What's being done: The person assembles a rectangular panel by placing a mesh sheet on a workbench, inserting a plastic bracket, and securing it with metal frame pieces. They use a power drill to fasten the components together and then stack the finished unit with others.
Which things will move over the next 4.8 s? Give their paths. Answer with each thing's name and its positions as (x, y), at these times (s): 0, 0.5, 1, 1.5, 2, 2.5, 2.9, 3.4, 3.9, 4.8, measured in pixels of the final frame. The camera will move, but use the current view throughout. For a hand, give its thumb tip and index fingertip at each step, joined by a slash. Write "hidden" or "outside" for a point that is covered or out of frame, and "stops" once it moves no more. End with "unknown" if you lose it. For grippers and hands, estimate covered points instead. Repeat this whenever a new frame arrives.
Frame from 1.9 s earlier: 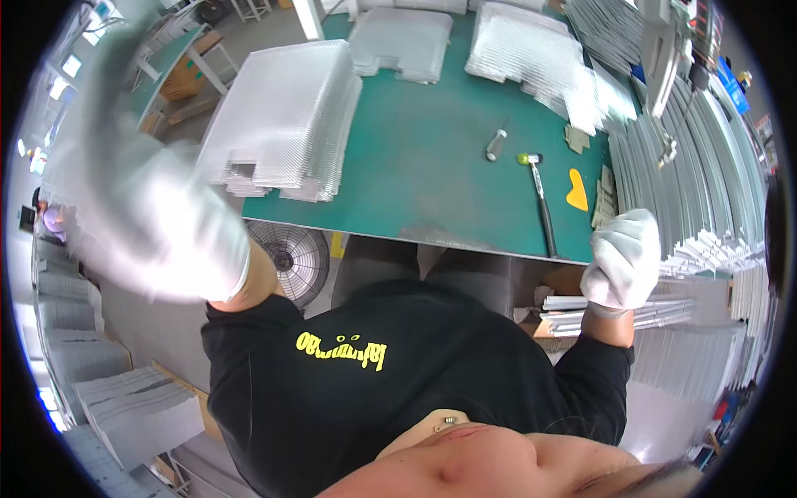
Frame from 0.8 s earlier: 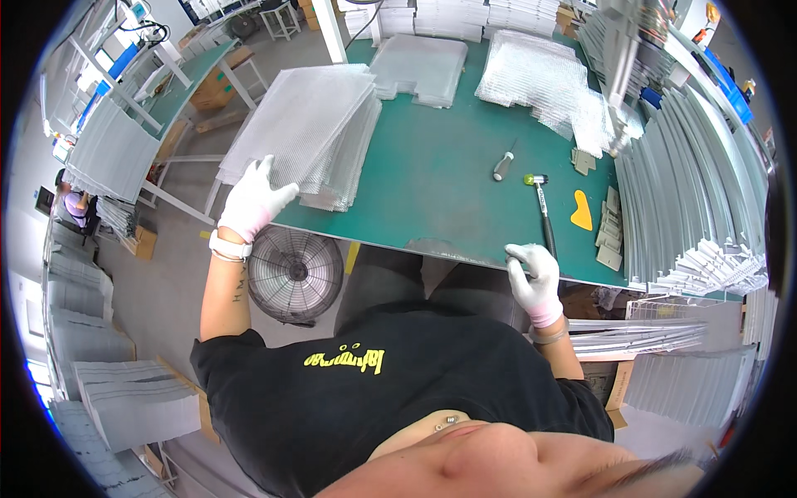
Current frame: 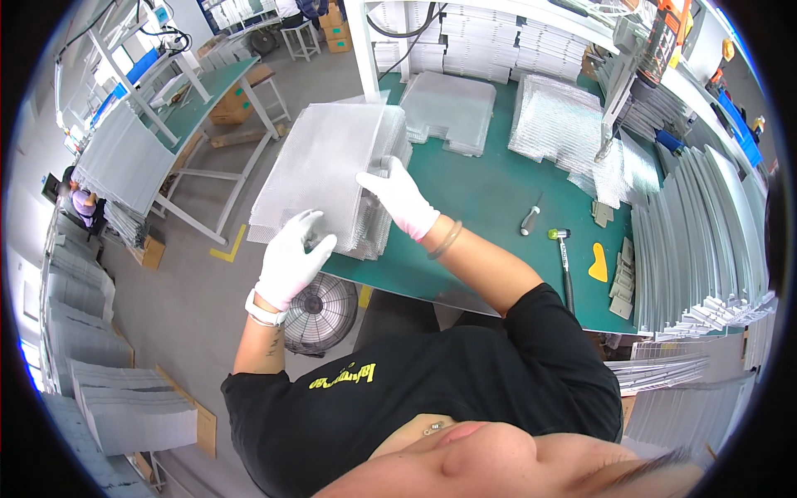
notched metal mesh sheet: (326, 168) (328, 172) (299, 148) (463, 221) (462, 234) (458, 238) (458, 236) stops
notched metal mesh sheet: (448, 108) (448, 108) (448, 108) (448, 108) (448, 108) (448, 108) (445, 105) (445, 97) (484, 69) (460, 222)
left hand: (328, 238)/(315, 212) (276, 199)/(258, 186) (231, 166)/(219, 143) (419, 303)/(416, 259) (437, 286)/(436, 252) (429, 289)/(441, 259) (455, 232)/(444, 202) (463, 212)/(438, 182) (458, 202)/(432, 173) (420, 270)/(393, 236)
right hand: (360, 175)/(372, 161) (365, 198)/(372, 176) (366, 189)/(379, 149) (503, 279)/(527, 244) (467, 171)/(470, 170) (457, 136)/(471, 124) (462, 130)/(478, 120) (461, 86)/(473, 62) (535, 97)/(535, 70) (505, 281)/(510, 254)

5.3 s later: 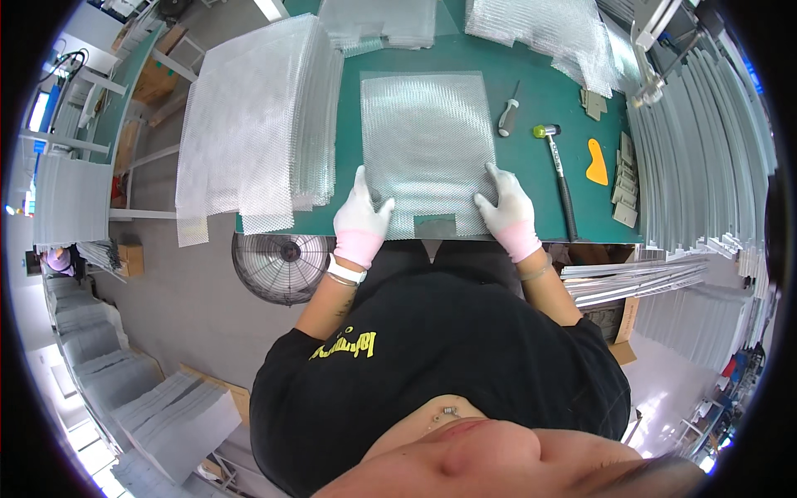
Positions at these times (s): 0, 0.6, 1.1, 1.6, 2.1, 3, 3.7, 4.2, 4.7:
notched metal mesh sheet: (533, 17) (533, 17) (533, 17) outside outside (427, 134) (425, 143) stops
notched metal mesh sheet: (379, 19) (379, 19) (379, 19) (379, 19) (379, 19) (379, 19) (379, 19) (379, 19) outside
left hand: (391, 201)/(357, 166) (386, 203)/(353, 168) (391, 187)/(381, 158) (396, 191)/(380, 158) (394, 181)/(375, 145) (392, 178)/(365, 144) (390, 185)/(366, 153) (388, 185)/(385, 160) (396, 187)/(387, 160)
right hand: (479, 195)/(489, 165) (482, 199)/(491, 173) (572, 51)/(599, 50) outside (623, 29)/(629, 14) (475, 178)/(490, 144) (475, 182)/(486, 146) (422, 45)/(426, 34) outside

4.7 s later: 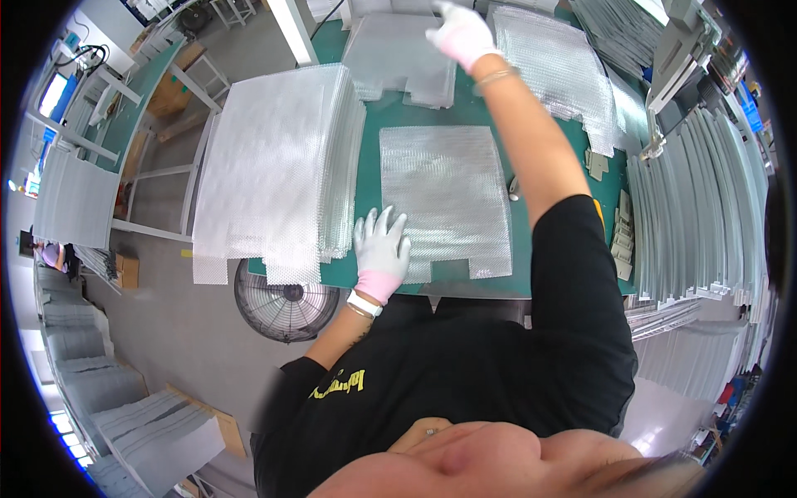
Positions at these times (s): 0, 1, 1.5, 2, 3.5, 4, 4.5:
notched metal mesh sheet: (401, 52) (444, 196) (442, 199) (451, 198) (451, 198) (451, 198) hidden
notched metal mesh sheet: (550, 62) (550, 62) (550, 62) (544, 70) (451, 151) (478, 174) (450, 200)
left hand: (408, 242)/(401, 215) (408, 251)/(375, 216) (407, 251)/(373, 217) (396, 253)/(392, 224) (474, 225)/(464, 179) (397, 250)/(370, 213) (415, 241)/(391, 205)
right hand: (432, 27)/(436, 7) (499, 239)/(513, 211) (494, 241)/(502, 218) (592, 127)/(602, 126) (478, 265)/(496, 232) (527, 249)/(563, 202) (491, 242)/(503, 212)

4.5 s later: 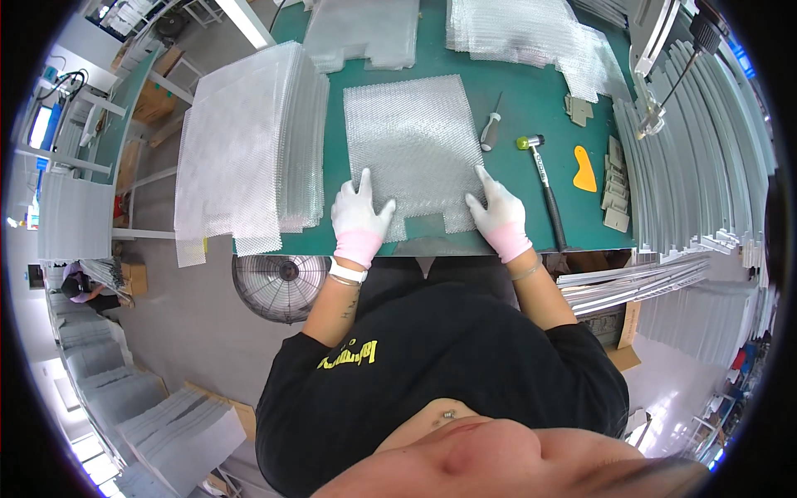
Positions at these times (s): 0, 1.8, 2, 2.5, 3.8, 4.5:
notched metal mesh sheet: (412, 154) (419, 183) (418, 185) (416, 185) (427, 200) (430, 208)
gray plastic bracket: hidden (436, 263) (432, 264) (428, 269) (470, 265) (467, 270)
left hand: (391, 204)/(364, 170) (403, 257)/(412, 259) (405, 258)/(414, 259) (416, 265)/(427, 267) (460, 253)/(472, 223) (456, 264)/(470, 235)
right hand: (470, 197)/(479, 166) (444, 261)/(436, 265) (441, 261)/(435, 266) (460, 250)/(455, 261) (486, 253)/(473, 253) (486, 251)/(472, 252)

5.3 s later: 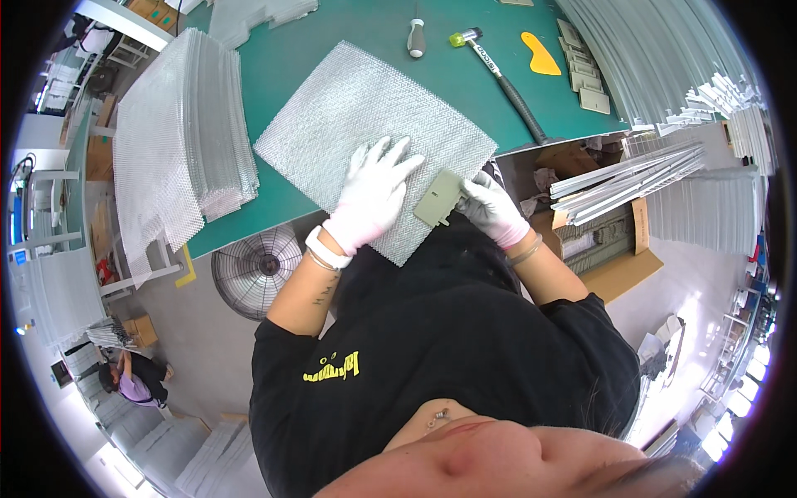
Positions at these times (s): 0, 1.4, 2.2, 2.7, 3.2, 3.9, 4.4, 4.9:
notched metal mesh sheet: (374, 139) (360, 122) (342, 95) (346, 93) (346, 93) (346, 93) (331, 73) (335, 69)
gray plastic bracket: (438, 199) (408, 185) (384, 164) (369, 151) (369, 151) (369, 151) (333, 135) (343, 128)
bendable metal frame strip: hidden hidden (644, 174) (439, 166) (424, 309) (488, 265) (475, 265) (482, 260)
left hand: (403, 187)/(418, 156) (383, 174)/(392, 133) (388, 180)/(399, 147) (331, 191)/(354, 171) (310, 239)/(334, 239) (394, 168)/(424, 160) (391, 114)/(401, 107) (405, 103)/(412, 96)
right hand: (466, 180)/(460, 178) (448, 212)/(442, 203) (558, 182)/(554, 173) (492, 220)/(480, 211) (654, 105)/(631, 102) (451, 165)/(447, 132) (445, 168)/(435, 132) (446, 163)/(442, 128)

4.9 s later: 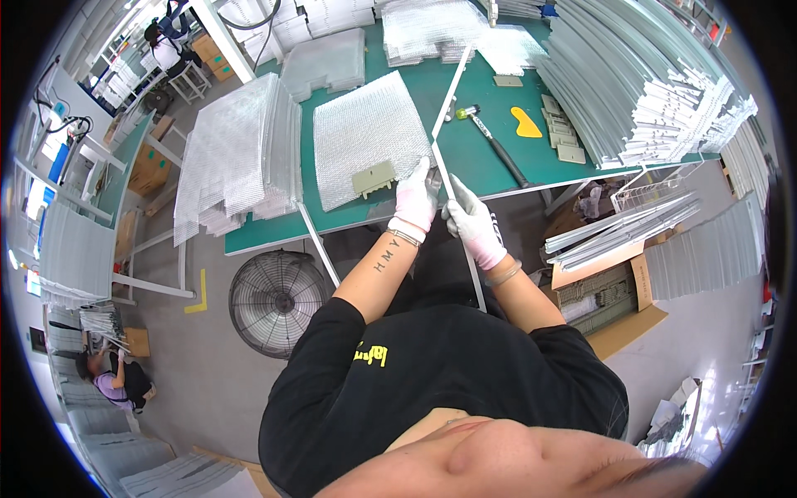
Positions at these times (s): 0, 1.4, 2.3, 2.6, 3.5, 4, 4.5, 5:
notched metal mesh sheet: (371, 137) (378, 122) outside outside (343, 37) (350, 42) (338, 55) (332, 62)
gray plastic bracket: (374, 177) (393, 177) (374, 76) (368, 83) (363, 120) stops
bendable metal frame strip: (478, 289) (428, 317) (364, 195) (367, 188) (366, 162) (363, 162) (365, 151) (368, 149)
left hand: (422, 160)/(427, 156) (330, 201)/(307, 175) (295, 103)/(290, 86) (292, 111)/(293, 106) (261, 104)/(254, 94) (276, 119)/(266, 103) (270, 133)/(252, 115) (267, 135)/(248, 116)
right hand: (449, 202)/(447, 178) (453, 154)/(455, 152) (454, 44)/(461, 30) (442, 51)/(445, 41) (439, 48)/(442, 34) (444, 52)/(447, 35) (446, 62)/(445, 42) (438, 67)/(446, 61)

